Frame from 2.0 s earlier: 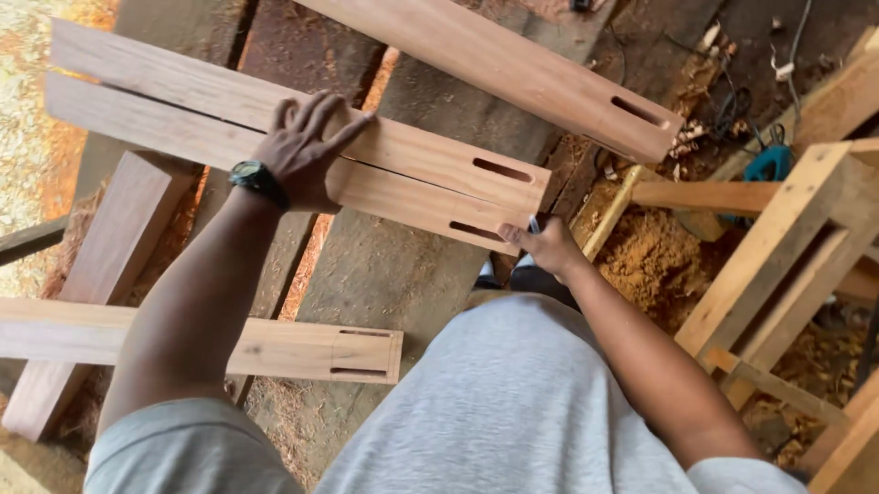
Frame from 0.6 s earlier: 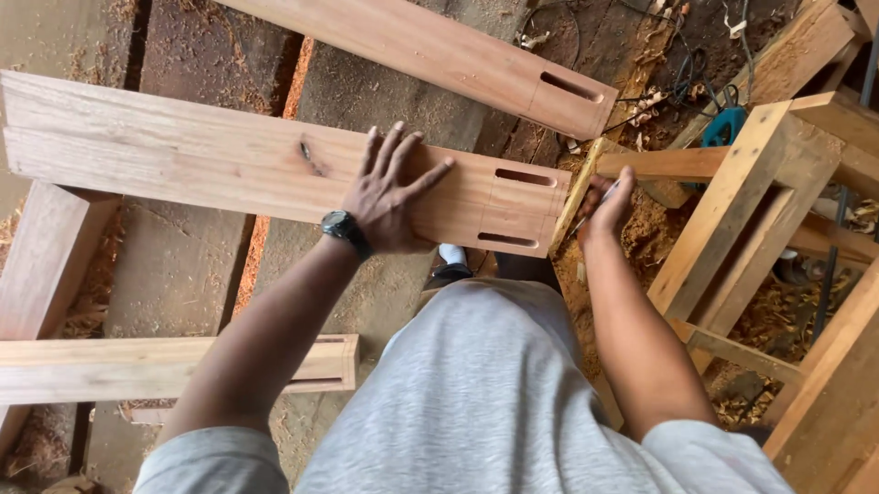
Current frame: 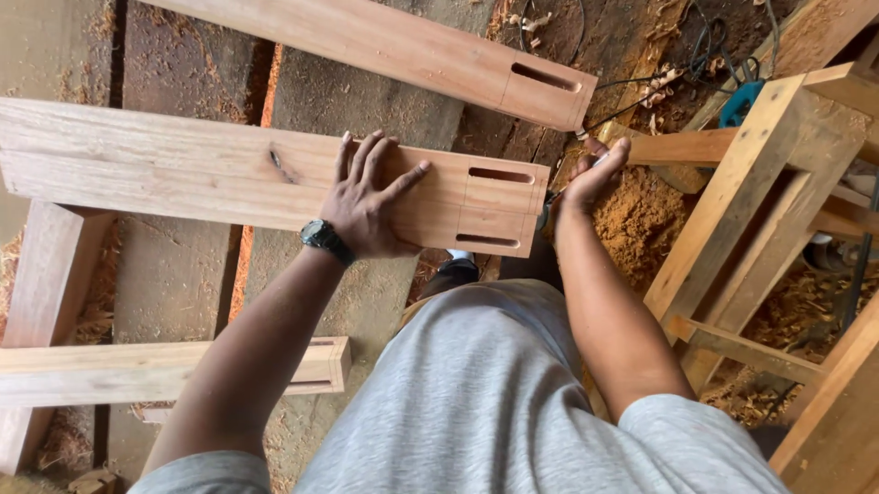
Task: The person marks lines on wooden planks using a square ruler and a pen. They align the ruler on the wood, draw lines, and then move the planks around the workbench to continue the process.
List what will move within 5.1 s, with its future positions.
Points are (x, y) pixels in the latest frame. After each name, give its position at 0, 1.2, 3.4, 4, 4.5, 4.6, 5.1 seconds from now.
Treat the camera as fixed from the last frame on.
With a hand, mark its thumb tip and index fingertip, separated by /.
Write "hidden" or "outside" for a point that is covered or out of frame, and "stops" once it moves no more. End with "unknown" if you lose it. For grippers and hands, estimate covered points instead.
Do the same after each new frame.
wooden plank with mortise slots: (268, 203) (268, 203) (324, 192) (279, 196) (267, 194) (269, 195) (275, 198)
metal try square with black handle: hidden hidden (746, 137) (641, 171) stops
white pen: (584, 173) (570, 164) hidden (618, 237) stops
left hand: (412, 250)/(428, 163) (409, 247)/(427, 163) (38, 136)/(38, 136) (26, 134)/(35, 129) (12, 159)/(31, 152) (11, 141)/(22, 162) (14, 140)/(20, 139)
right hand: (623, 136)/(583, 139) (609, 132)/(564, 137) (749, 246)/(768, 235) (614, 200)/(619, 212) (609, 201)/(610, 209) (610, 199)/(612, 208) (614, 202)/(619, 215)

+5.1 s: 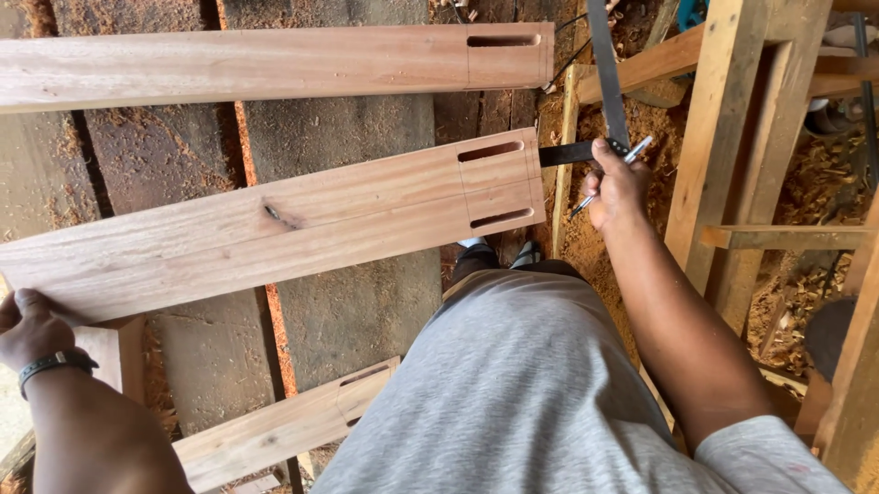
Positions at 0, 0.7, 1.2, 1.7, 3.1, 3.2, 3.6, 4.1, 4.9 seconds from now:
wooden plank with mortise slots: (275, 252) (274, 249) (277, 245) (291, 245) stops
metal try square with black handle: (611, 99) (641, 132) (627, 120) (625, 108) (580, 171) (543, 171) (524, 158) (494, 175) (637, 124)
white pen: (613, 174) (639, 207) (626, 199) (621, 193) (589, 251) (563, 247) (560, 239) (549, 237) (642, 210)
left hand: (19, 285)/(24, 282) (16, 278)/(28, 275) (13, 278)/(15, 277) (237, 222)/(196, 207) (523, 277)/(551, 190) (499, 280)/(543, 210) (488, 255)/(535, 213) (480, 275)/(504, 217) (465, 247)/(456, 179)
right hand: (596, 141)/(605, 151) (623, 173)/(626, 179) (609, 163)/(614, 174) (609, 158)/(610, 168) (558, 254)/(564, 261) (530, 254)/(538, 258) (523, 237)/(536, 244) (524, 241)/(525, 244) (628, 183)/(631, 193)

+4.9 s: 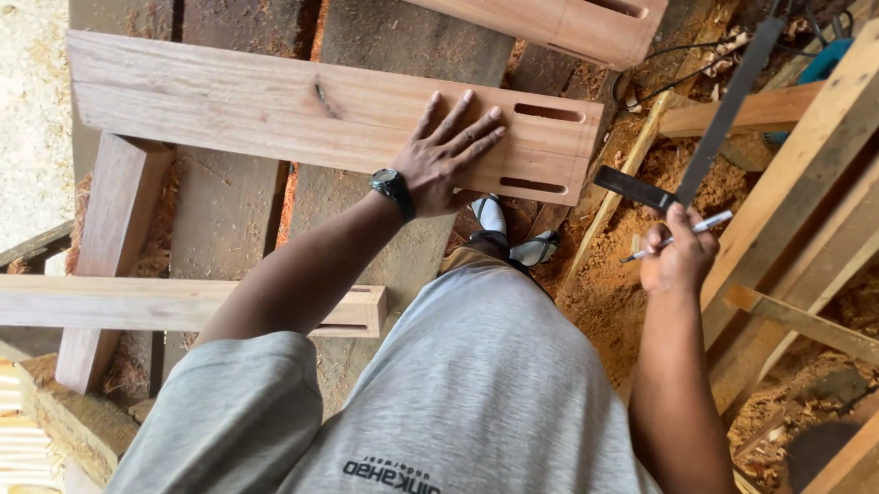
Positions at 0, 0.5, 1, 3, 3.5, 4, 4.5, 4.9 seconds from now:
metal try square with black handle: (710, 144) (700, 148) (707, 136) (691, 194) (681, 184) (578, 145) (582, 127) (584, 126)
white pen: (677, 236) (670, 239) (673, 231) (669, 291) (656, 284) (584, 244) (586, 235) (582, 226)
right hand: (675, 204)/(674, 214) (665, 207)/(666, 218) (672, 202)/(664, 198) (664, 270)/(659, 259) (648, 261)/(646, 253) (563, 230)/(565, 240) (562, 221)/(572, 231) (554, 217)/(558, 219)

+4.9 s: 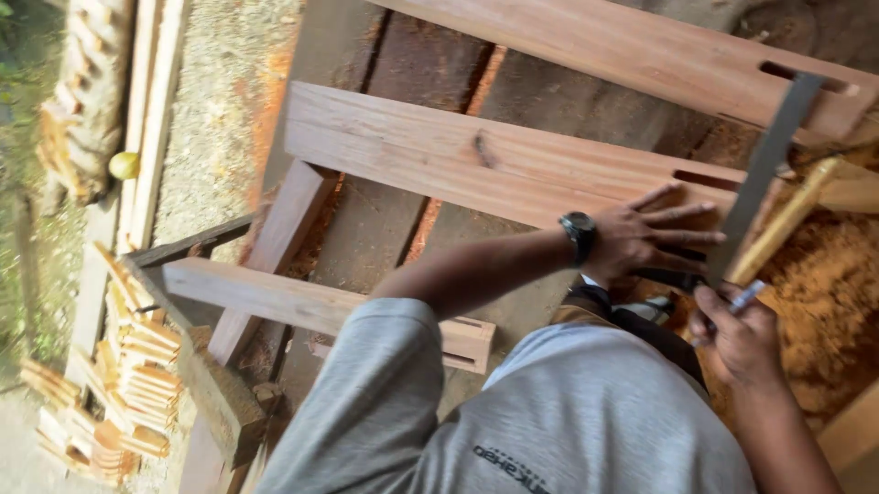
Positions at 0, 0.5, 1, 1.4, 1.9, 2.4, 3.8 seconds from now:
white pen: (735, 305) (736, 305) (738, 303) (742, 304) (829, 322) (799, 293) (788, 291)
right hand: (700, 289)/(704, 291) (697, 288)/(700, 283) (701, 291)/(702, 283) (705, 290)/(707, 282) (840, 302)/(815, 283) (792, 292)/(795, 268) (777, 291)/(782, 266)

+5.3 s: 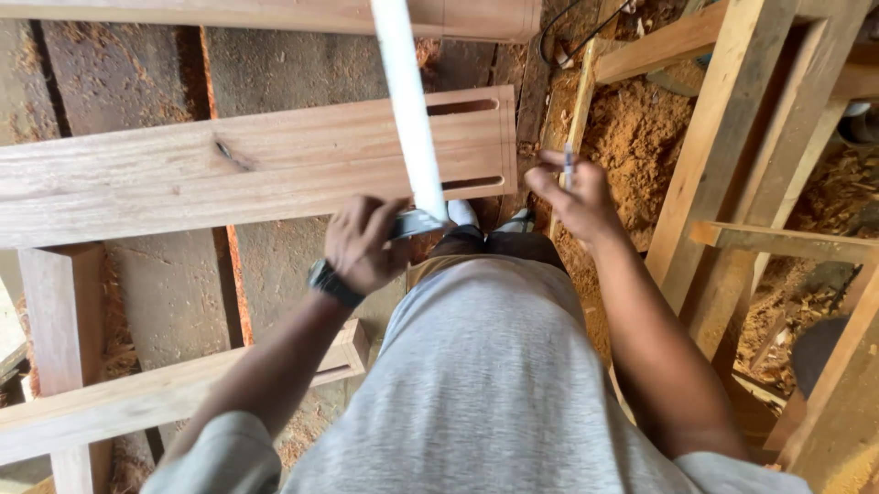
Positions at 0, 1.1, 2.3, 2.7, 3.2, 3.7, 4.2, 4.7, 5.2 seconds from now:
wooden plank with mortise slots: (250, 196) (217, 190) (215, 150) stops
metal try square with black handle: (416, 137) (21, 132) (492, 124) (523, 149) (516, 151) stops
white pen: (567, 166) (577, 143) (682, 117) (721, 166) (679, 190) (614, 175) (591, 167) (583, 156) (583, 158)
left hand: (396, 236)/(409, 200) (122, 222)/(99, 231) (436, 30)/(442, 26) (473, 184)/(510, 85) (466, 160)/(501, 81) stops
right hand: (533, 170)/(542, 157) (536, 211)/(547, 127) (626, 115)/(653, 94) (724, 138)/(710, 124) (688, 185)/(679, 168) (611, 185)/(608, 158) (590, 179)/(588, 149) (581, 170)/(579, 142) (584, 174)/(580, 144)

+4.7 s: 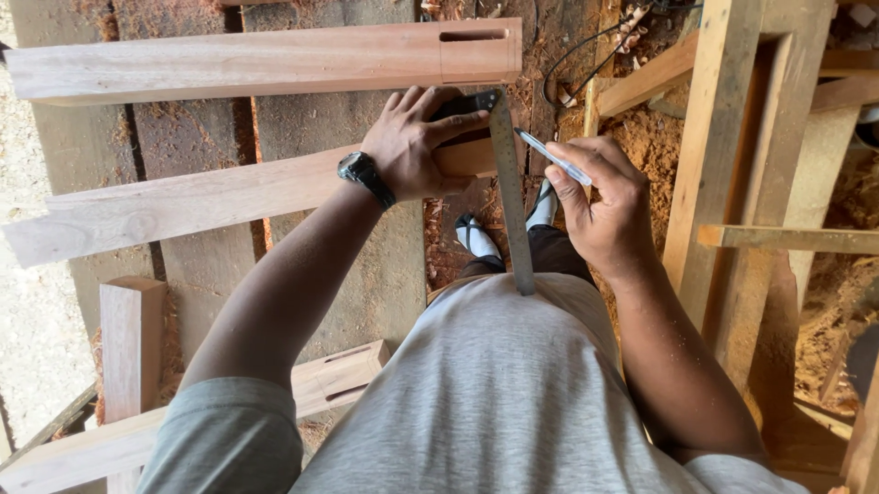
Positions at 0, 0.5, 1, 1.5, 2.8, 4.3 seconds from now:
metal try square with black handle: (508, 167) (507, 168) (508, 168) (508, 168) (507, 168) outside
white pen: (554, 156) (553, 158) (553, 158) (549, 156) (550, 190) outside
left hand: (464, 181)/(487, 114) (463, 184)/(487, 115) (463, 184)/(487, 115) (465, 183)/(488, 114) (464, 186)/(487, 113) (309, 274)/(252, 270)
right hand: (553, 168)/(550, 146) (555, 170)/(550, 148) (555, 170)/(551, 148) (552, 168)/(548, 146) (551, 204)/(543, 185) outside

